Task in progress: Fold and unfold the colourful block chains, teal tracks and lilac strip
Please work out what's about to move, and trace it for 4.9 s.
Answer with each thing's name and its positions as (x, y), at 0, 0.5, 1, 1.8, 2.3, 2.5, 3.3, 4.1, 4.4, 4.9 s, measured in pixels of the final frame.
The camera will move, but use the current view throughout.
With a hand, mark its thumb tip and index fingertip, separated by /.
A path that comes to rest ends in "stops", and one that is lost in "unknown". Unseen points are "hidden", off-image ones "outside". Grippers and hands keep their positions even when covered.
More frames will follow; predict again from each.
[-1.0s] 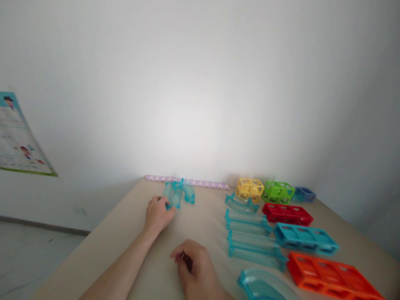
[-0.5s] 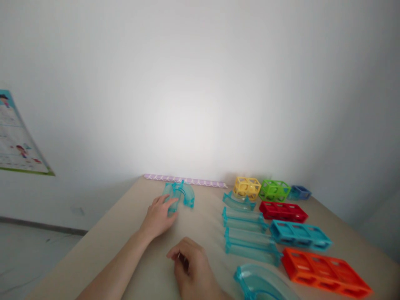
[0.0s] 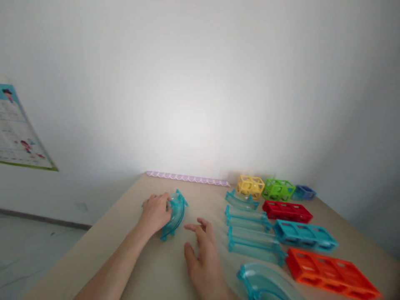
short curved teal track half: (176, 218) (184, 234) (188, 247) (198, 246) (201, 250) (200, 250) (183, 249) (188, 237) (188, 225) (183, 224)
short curved teal track half: (177, 208) (190, 214) (191, 212) (186, 235) (189, 235) (188, 236) (173, 242) (183, 234) (182, 225) (177, 224)
long wavy teal track half: (175, 198) (172, 203) (169, 210) stops
left hand: (167, 208)/(171, 203) (183, 216)/(183, 206) (180, 199)/(178, 206) (196, 220)/(197, 215) (193, 213)/(197, 214) (194, 214)/(197, 215) (193, 212)/(193, 221) (192, 206)/(189, 208) (187, 197)/(186, 202) (182, 195)/(180, 201)
right hand: (191, 250)/(185, 230) (186, 230)/(194, 224) (194, 228)/(194, 231) (205, 223)/(195, 234) (204, 222)/(195, 239) (203, 222)/(196, 239) (195, 246)/(181, 245) (198, 252)/(180, 251) (191, 236)/(194, 219) (180, 250)/(186, 222)

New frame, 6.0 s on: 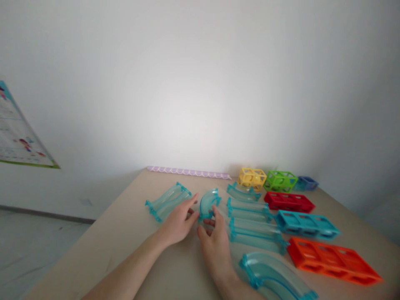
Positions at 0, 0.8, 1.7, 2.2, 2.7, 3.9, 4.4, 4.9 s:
short curved teal track half: (209, 203) (210, 193) (214, 190) stops
short curved teal track half: (207, 201) (207, 192) stops
long wavy teal track half: (164, 197) (164, 197) (164, 197) (170, 217) (181, 216) (175, 226) (177, 224) (174, 231)
long wavy teal track half: (171, 204) (171, 204) (171, 204) (176, 221) (196, 238) (199, 234) (197, 233) (195, 234)
left hand: (199, 212)/(202, 196) (203, 207)/(206, 202) (212, 199)/(209, 190) (187, 202)/(178, 201) (184, 192)/(181, 201) (191, 195)/(187, 208) (192, 200)/(188, 192) (193, 198)/(192, 197)
right hand: (203, 224)/(212, 205) (198, 238)/(197, 215) (200, 238)/(198, 221) (187, 234)/(195, 215) (192, 225)/(200, 210) (201, 214)/(203, 221) (202, 215)/(202, 218) (200, 215)/(200, 221)

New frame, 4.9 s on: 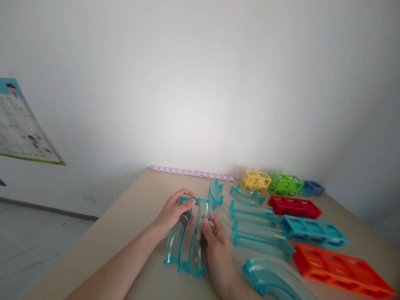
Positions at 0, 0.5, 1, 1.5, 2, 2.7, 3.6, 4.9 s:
long wavy teal track half: (177, 232) (178, 233) (174, 232) (174, 241) (175, 247) (173, 245) (174, 240) (181, 228)
long wavy teal track half: (199, 238) (197, 238) (194, 238) (194, 241) (197, 251) (192, 253) (193, 242) (196, 233)
left hand: (197, 200)/(195, 198) (197, 200)/(196, 200) (194, 200)/(194, 199) (196, 202)/(197, 205) (198, 207)/(199, 212) (199, 207)/(197, 213) (196, 203)/(193, 209) (197, 208)/(197, 212)
right hand: (204, 218)/(203, 224) (203, 218)/(201, 221) (201, 218)/(202, 230) (202, 220)/(207, 231) (195, 224)/(197, 226) (190, 230)/(195, 226) (192, 232)/(204, 205) (193, 225)/(195, 218)

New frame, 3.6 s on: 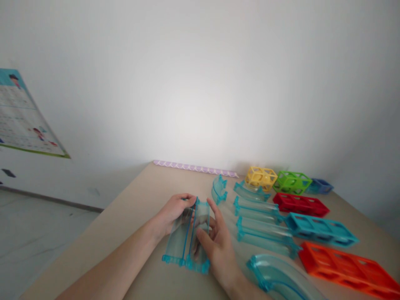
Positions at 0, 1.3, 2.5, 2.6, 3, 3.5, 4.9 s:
long wavy teal track half: (179, 234) (187, 222) (199, 236) (205, 235) (197, 228) (187, 230) (190, 227)
long wavy teal track half: (200, 238) (203, 228) (204, 236) (208, 238) (207, 241) (205, 238) (206, 237)
left hand: (201, 198)/(197, 203) (202, 203)/(202, 207) (201, 195)/(206, 194) (201, 197)/(206, 193) (204, 200)/(200, 206) (199, 196)/(197, 203) (199, 196)/(196, 201)
right hand: (197, 226)/(209, 200) (198, 220)/(199, 212) (193, 226)/(198, 208) (197, 227)/(195, 215) (199, 226)/(192, 223) (206, 214)/(200, 230) (206, 214)/(198, 216)

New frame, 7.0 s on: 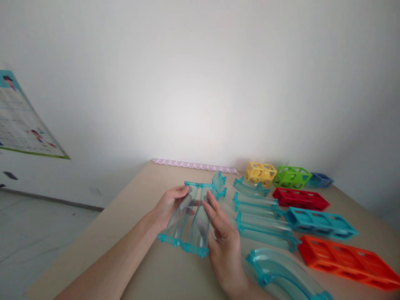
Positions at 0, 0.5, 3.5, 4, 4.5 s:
long wavy teal track half: (179, 214) (181, 211) (207, 240) stops
long wavy teal track half: (200, 221) (199, 217) (224, 238) stops
lilac and white folding strip: (195, 166) (195, 166) (176, 168) (172, 187) (169, 190)
left hand: (191, 189)/(190, 192) (190, 188)/(189, 190) (166, 171)/(170, 165) unknown

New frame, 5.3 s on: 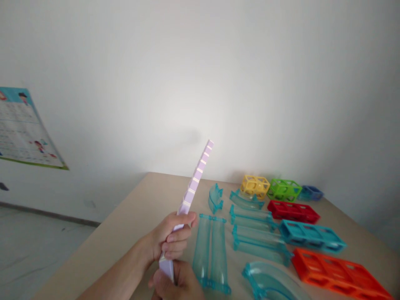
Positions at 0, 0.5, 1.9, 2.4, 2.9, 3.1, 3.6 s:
lilac and white folding strip: (189, 198) (190, 198) (166, 169) (203, 166) (257, 239) (261, 231) (259, 241)
left hand: (192, 215)/(192, 225) (186, 206)/(194, 225) (181, 198)/(184, 188) (175, 200)/(186, 188) (189, 210)/(193, 219) (191, 210)/(191, 223) (191, 211)/(194, 220)
right hand: (160, 267)/(151, 279) (154, 262)/(152, 292) (196, 220)/(196, 216) (199, 224)/(203, 202) (198, 218)/(203, 215) (197, 216)/(202, 215) (198, 219)/(204, 219)

